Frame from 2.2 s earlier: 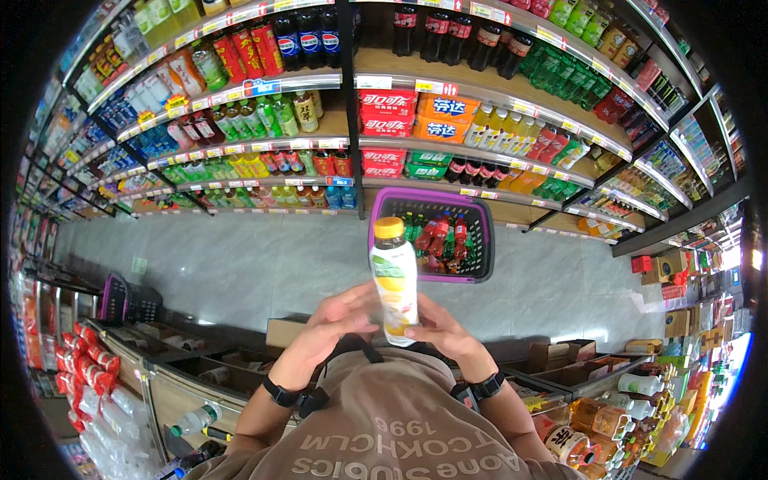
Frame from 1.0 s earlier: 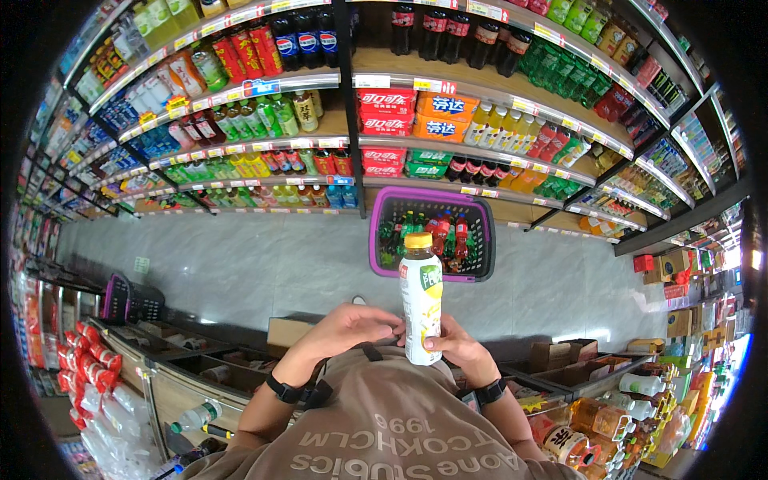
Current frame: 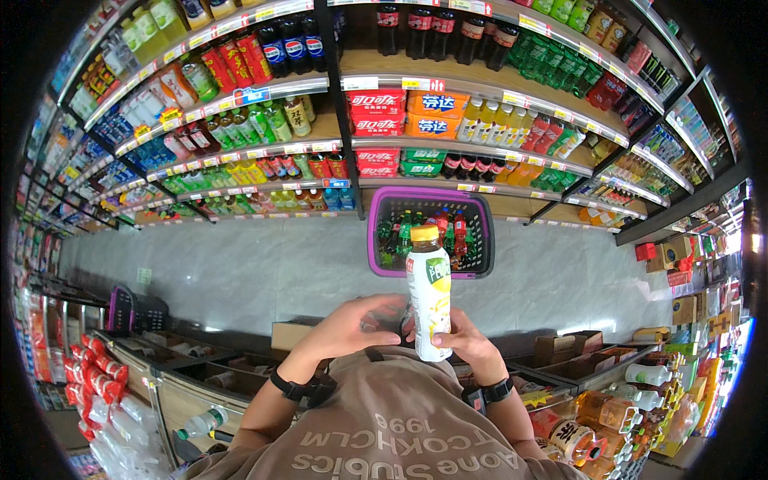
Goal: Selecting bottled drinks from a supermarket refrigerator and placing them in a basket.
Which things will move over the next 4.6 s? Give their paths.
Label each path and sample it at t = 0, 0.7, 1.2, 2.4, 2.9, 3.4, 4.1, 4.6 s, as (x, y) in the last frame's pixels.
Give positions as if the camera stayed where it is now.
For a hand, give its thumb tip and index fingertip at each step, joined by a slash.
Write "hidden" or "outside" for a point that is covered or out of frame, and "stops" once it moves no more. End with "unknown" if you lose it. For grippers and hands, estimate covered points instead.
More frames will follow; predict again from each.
white lemon tea bottle with yellow cap: (430, 292) (380, 286) (329, 284) (398, 284) (408, 274) (496, 293) (447, 280) (417, 254)
left hand: (396, 340)/(404, 295) (385, 310)/(392, 281) (317, 293)/(350, 275) (378, 329)/(392, 284) (403, 329)/(410, 290) (398, 326)/(412, 321) (404, 269)/(412, 267) (381, 227)/(388, 230)
right hand: (431, 339)/(413, 308) (421, 359)/(404, 299) (414, 352)/(392, 313) (496, 370)/(434, 309) (460, 303)/(445, 264) (497, 293)/(482, 280) (444, 258)/(438, 264) (410, 241)/(411, 245)

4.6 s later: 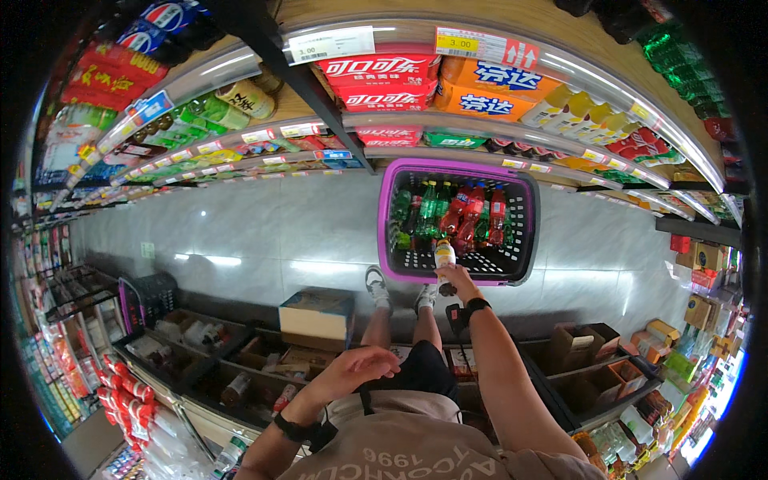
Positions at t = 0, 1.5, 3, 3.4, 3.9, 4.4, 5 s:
white lemon tea bottle with yellow cap: (445, 260) (423, 212) stops
white lemon tea bottle with yellow cap: (676, 167) (676, 167) (676, 167) (677, 180) (631, 302) (446, 416) outside
left hand: (385, 367)/(397, 359) (383, 441)/(401, 425) (563, 397)/(561, 379) (535, 411)/(536, 392) (526, 403)/(525, 391) (366, 443)/(378, 434) outside
right hand: (436, 265)/(438, 266) (506, 353)/(507, 348) (684, 162)/(697, 165) (687, 172)/(690, 172) (649, 297)/(644, 290) (463, 393)/(450, 386) outside

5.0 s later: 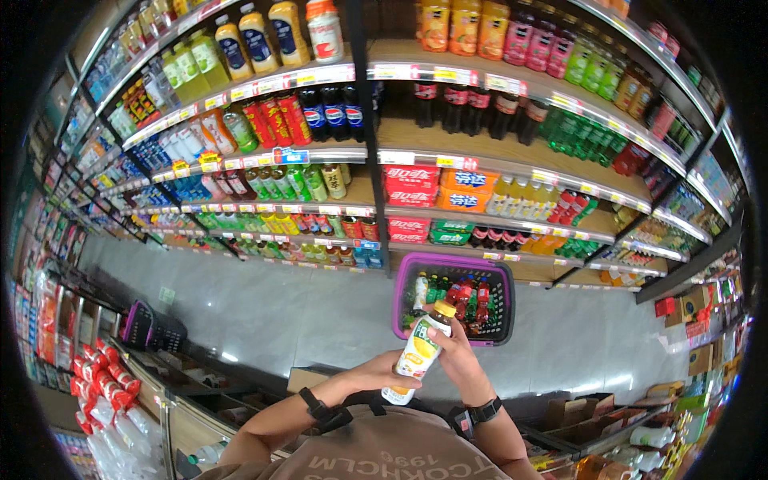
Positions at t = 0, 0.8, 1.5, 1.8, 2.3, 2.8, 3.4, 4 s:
white lemon tea bottle with yellow cap: (419, 352) (452, 381) (450, 392) (448, 386) (424, 343) (394, 343) (428, 385) (423, 377)
left hand: (420, 382)/(425, 363) (449, 423)/(456, 396) (444, 433)/(449, 402) (451, 428)/(456, 397) (437, 395)/(439, 365) (414, 397)/(417, 360) (439, 414)/(449, 378) (435, 403)/(446, 370)
right hand: (428, 328)/(426, 306) (469, 396)/(455, 354) (460, 419)/(458, 367) (481, 419)/(477, 370) (462, 399)/(453, 373) (414, 437)/(404, 401) (421, 428)/(414, 391) (415, 430)/(413, 398)

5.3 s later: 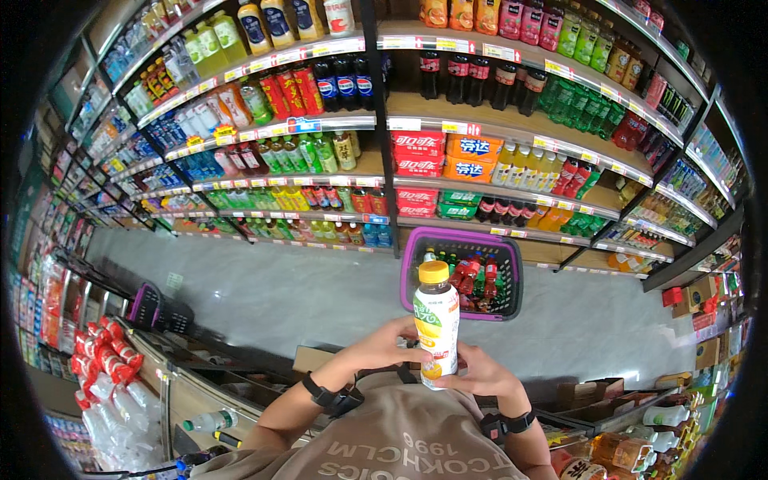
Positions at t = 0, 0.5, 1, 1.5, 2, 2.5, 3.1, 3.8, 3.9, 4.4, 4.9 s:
white lemon tea bottle with yellow cap: (437, 324) (501, 305) (482, 310) (461, 340) (462, 344) (456, 340) (439, 341) (438, 345) (439, 342) (434, 340) (468, 333)
left hand: (424, 350)/(432, 323) (421, 326)/(413, 317) (440, 351)/(425, 332) (432, 371)/(425, 351) (442, 368)/(446, 339) (430, 363)/(428, 335) (445, 368)/(442, 293) (449, 360)/(448, 302) (441, 353)/(444, 308) (449, 360)/(446, 303) (391, 315)/(381, 331)
right hand: (433, 381)/(433, 346) (461, 358)/(465, 323) (447, 360)/(449, 327) (433, 368)/(435, 334) (425, 365)/(426, 345) (427, 361)/(430, 336) (419, 359)/(422, 331) (423, 359)/(423, 319) (422, 358)/(424, 319) (418, 363)/(416, 326) (438, 360)/(441, 327)

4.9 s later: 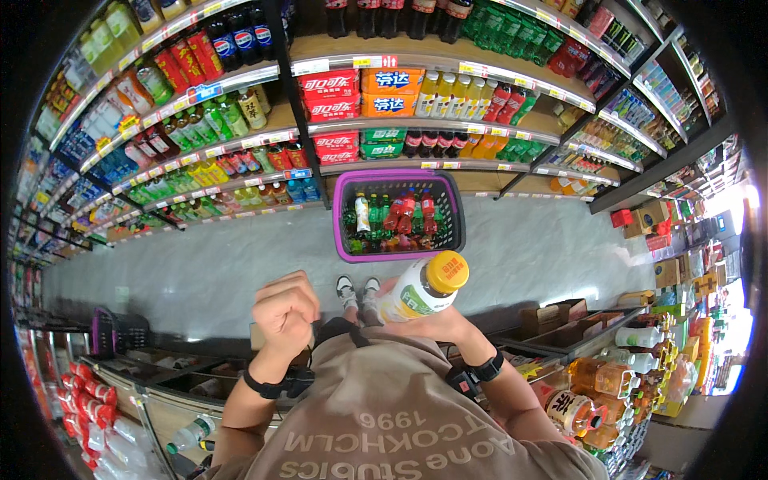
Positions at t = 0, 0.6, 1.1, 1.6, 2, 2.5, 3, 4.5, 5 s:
white lemon tea bottle with yellow cap: (419, 292) (442, 299) (426, 289) (436, 298) (431, 298) (429, 302) (450, 304) (274, 315) (259, 334)
left hand: (316, 292)/(310, 314) outside outside/(303, 450) outside (188, 450)/(266, 353) outside outside (281, 344)/(291, 300) (265, 363)/(264, 321)
right hand: (390, 329)/(386, 290) (398, 331)/(397, 296) (391, 326)/(392, 292) (393, 328)/(393, 298) (401, 318)/(403, 284) (401, 316)/(404, 282) (423, 319)/(427, 285) (304, 349)/(302, 305) (301, 353)/(293, 319)

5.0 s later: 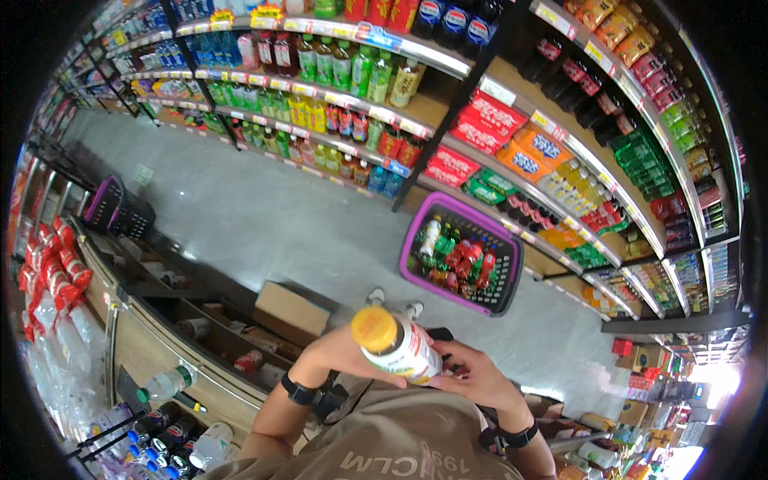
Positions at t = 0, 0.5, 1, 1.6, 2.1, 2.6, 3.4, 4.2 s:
white lemon tea bottle with yellow cap: (398, 346) (439, 354) (451, 356) (437, 318) (453, 296) (465, 298) (484, 300) (491, 303)
left hand: (407, 386)/(430, 341) (426, 391)/(450, 343) (443, 371)/(468, 341) (447, 355)/(459, 304) (456, 315)/(468, 306) (466, 315)/(468, 303) (466, 289)/(488, 301) (478, 287)/(493, 301)
right hand: (438, 383)/(437, 342) (451, 382)/(450, 349) (473, 366)/(472, 336) (495, 350)/(498, 346) (471, 349)/(484, 357) (476, 338)/(489, 349) (492, 348)/(503, 355) (504, 343)/(513, 352)

